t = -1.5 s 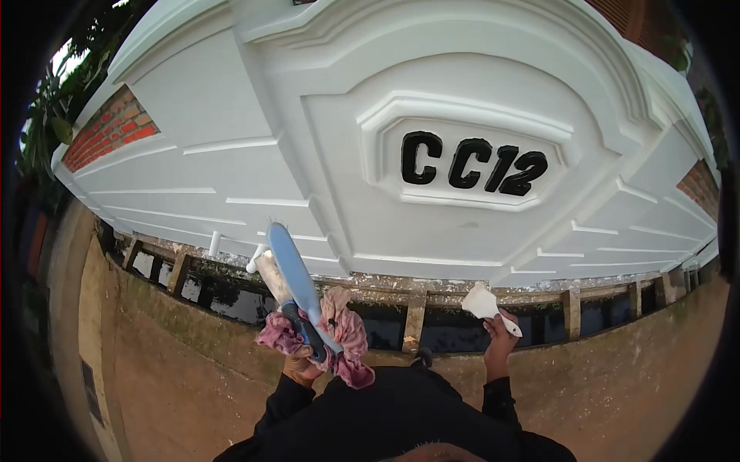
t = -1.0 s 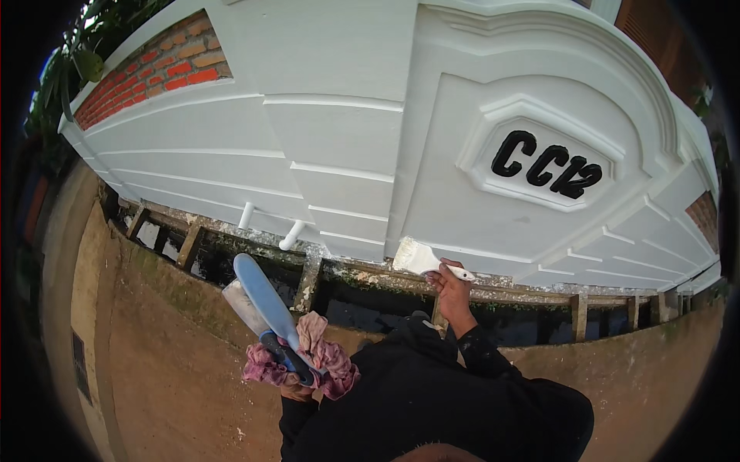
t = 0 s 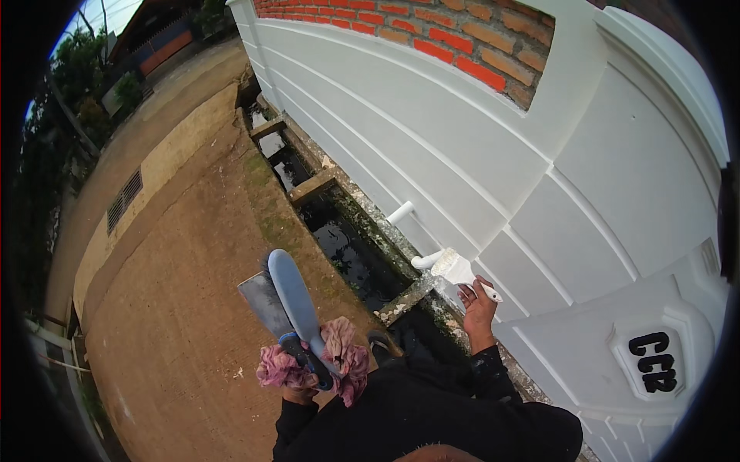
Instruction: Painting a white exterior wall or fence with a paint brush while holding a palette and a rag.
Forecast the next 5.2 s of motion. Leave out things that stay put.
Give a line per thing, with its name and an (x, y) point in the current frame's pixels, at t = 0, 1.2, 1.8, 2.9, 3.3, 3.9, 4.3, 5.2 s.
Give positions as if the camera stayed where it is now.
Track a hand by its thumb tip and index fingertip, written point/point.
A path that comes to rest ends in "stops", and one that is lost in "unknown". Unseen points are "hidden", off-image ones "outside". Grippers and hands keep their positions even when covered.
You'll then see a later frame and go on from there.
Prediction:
white paint brush: (464, 275) (325, 167) (273, 117) (243, 91) (242, 78) (239, 60) (249, 38) (259, 26)
bundle of blue scrub brush, scraper and pink rag: (301, 333) (192, 179) (187, 148) (182, 103) (184, 97) (192, 87) (199, 83) (205, 76)
left hand: (314, 379)/(303, 340) (191, 194)/(198, 184) (188, 153)/(191, 154) (181, 107)/(182, 109) (184, 100)/(184, 102) (190, 91)/(192, 91) (197, 88)/(198, 86) (199, 82)/(203, 79)
right hand: (477, 282)/(478, 277) (331, 168)/(337, 167) (278, 115)/(281, 116) (245, 89)/(248, 89) (243, 76)/(246, 77) (240, 59)/(243, 60) (249, 37)/(252, 38) (259, 24)/(261, 26)

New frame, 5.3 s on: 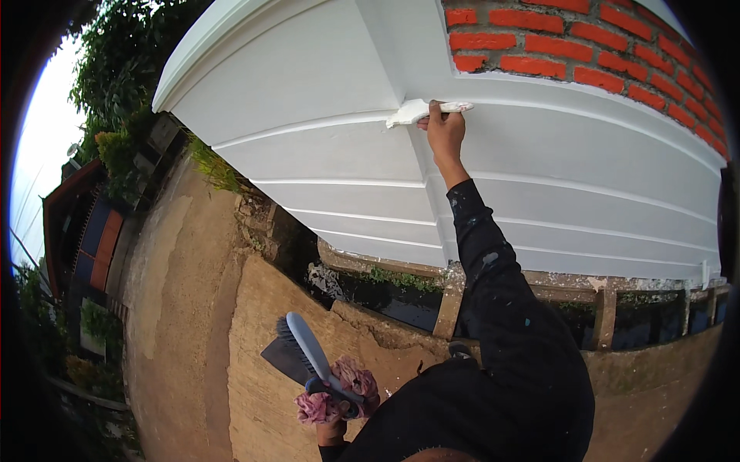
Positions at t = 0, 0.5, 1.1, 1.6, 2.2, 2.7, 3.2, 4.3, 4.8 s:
white paint brush: (425, 110) (413, 117) (409, 134) (423, 93) (413, 83) (452, 191) (419, 245) (359, 231) (366, 229)
bundle of blue scrub brush, scraper and pink rag: (321, 372) (329, 371) (330, 364) (328, 365) (331, 363) (333, 353) (303, 326) (273, 287) (281, 285)
left hand: (344, 408)/(324, 384) (355, 404)/(332, 383) (360, 398)/(334, 376) (354, 402)/(331, 377) (355, 402)/(336, 374) (352, 390)/(334, 358) (309, 363)/(307, 340) (270, 312)/(276, 299) (280, 310)/(281, 294)
right hand: (433, 106)/(431, 109) (422, 113)/(423, 114) (419, 134)/(420, 132) (433, 88)/(433, 89) (415, 75)/(414, 79) (464, 188)/(461, 185) (430, 243)/(431, 239) (366, 232)/(372, 230) (371, 230)/(375, 227)

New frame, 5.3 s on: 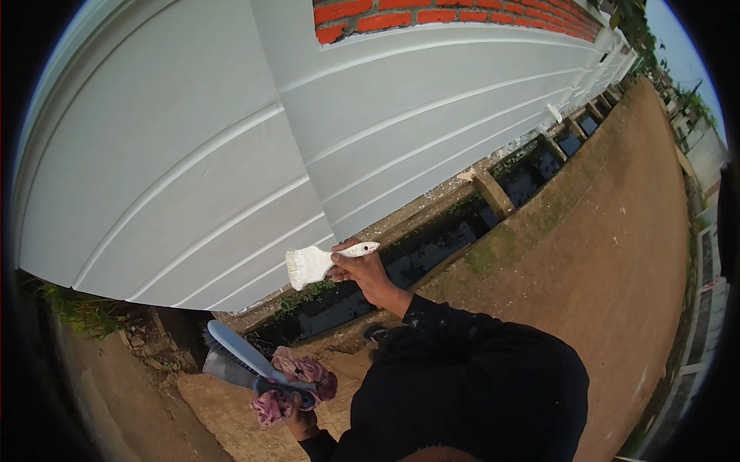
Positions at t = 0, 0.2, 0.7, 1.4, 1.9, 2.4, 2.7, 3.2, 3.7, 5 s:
white paint brush: (328, 260) (371, 258) (518, 157) (549, 49) (540, 52) (529, 53) (534, 67) (545, 35) (543, 32) (537, 55)
bundle of blue scrub brush, scraper and pink rag: (267, 373) (291, 360) (360, 298) (437, 235) (441, 241) (455, 224) (472, 198) (464, 212) (459, 219) (455, 217)
left hand: (297, 396)/(272, 381) (314, 382)/(292, 365) (382, 322)/(365, 312) (454, 246)/(440, 247) (461, 251)/(448, 254) (473, 235)/(458, 235) (488, 213)/(480, 208) (483, 221)/(463, 224) (477, 223)/(456, 225) (465, 211)/(445, 211)
right hand: (337, 258)/(336, 253) (380, 254)/(379, 249) (525, 158)/(524, 156) (549, 48)/(550, 47) (541, 51)/(541, 50) (531, 55)/(531, 53) (535, 68)/(535, 66) (544, 35)/(545, 33) (542, 30)/(543, 29) (538, 54)/(538, 53)

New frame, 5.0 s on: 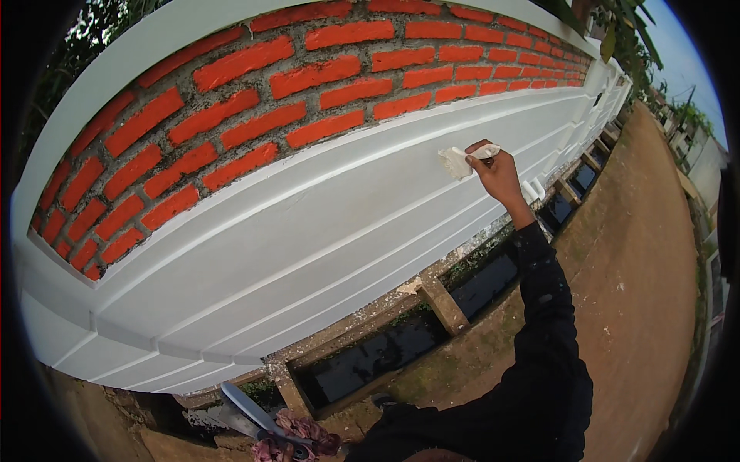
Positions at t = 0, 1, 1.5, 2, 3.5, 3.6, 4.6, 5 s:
white paint brush: (467, 159) (433, 198) (424, 285) (328, 336) (114, 436) (111, 435) (90, 409) (78, 392)
bundle of blue scrub brush, scraper and pink rag: (274, 430) (277, 432) (278, 439) outside hidden hidden hidden hidden
left hand: (284, 428)/(273, 414) (288, 419)/(280, 401) (297, 457)/(281, 441) outside unknown
right hand: (470, 158)/(470, 154) (438, 200)/(438, 192) (427, 283)/(427, 277) (332, 333)/(330, 328) (112, 434)/(112, 429) (109, 433)/(109, 429) (87, 407)/(90, 405) (76, 390)/(78, 389)

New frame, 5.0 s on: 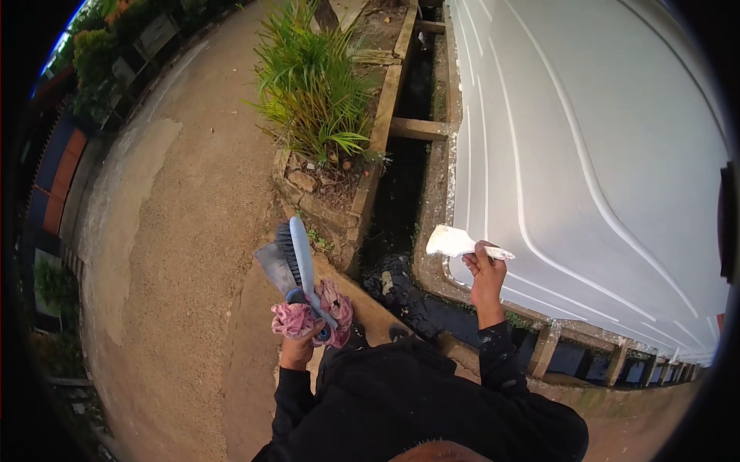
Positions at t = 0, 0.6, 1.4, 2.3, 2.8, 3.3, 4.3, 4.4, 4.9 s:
white paint brush: (467, 245) (471, 214) (445, 65) (422, 10) (420, 10) (431, 4) outside outside outside
bundle of blue scrub brush, scraper and pink rag: (304, 289) (320, 159) (379, 67) outside outside outside outside outside outside
left hand: (322, 324)/(305, 298) (320, 195)/(314, 174) (385, 85)/(381, 74) (352, 6)/outside outside outside outside outside outside
right hand: (481, 246)/(480, 244) (482, 217)/(484, 219) (450, 64)/(451, 66) (425, 7)/(427, 10) (423, 8)/(423, 11) (434, 2)/(434, 6) outside outside outside

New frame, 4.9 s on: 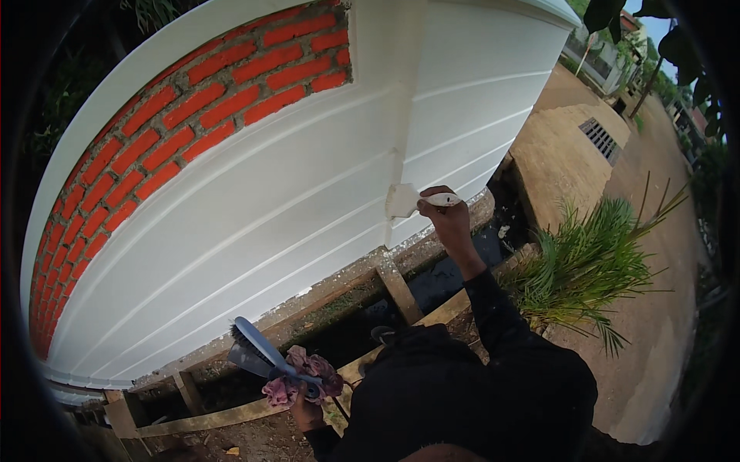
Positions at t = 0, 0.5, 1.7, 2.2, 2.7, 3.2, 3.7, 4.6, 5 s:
white paint brush: (419, 200) (401, 175) (241, 237) (183, 299) (186, 314) (194, 311) (190, 317) (191, 358) (131, 321)
bundle of blue scrub brush, scraper and pink rag: (286, 368) (286, 378) outside outside outside (163, 459) (142, 446) (130, 432) (123, 419)
left hand: (301, 384)/(295, 373) (309, 393)/(291, 381) outside outside outside outside (152, 459)/(150, 451) (138, 447)/(136, 436) (131, 436)/(129, 424)
right hand: (422, 203)/(424, 197) (409, 177)/(412, 171) (247, 237)/(247, 230) (186, 298)/(187, 292) (186, 310)/(188, 306) (197, 309)/(198, 308) (195, 323)/(197, 320) (191, 360)/(197, 357) (133, 329)/(137, 327)

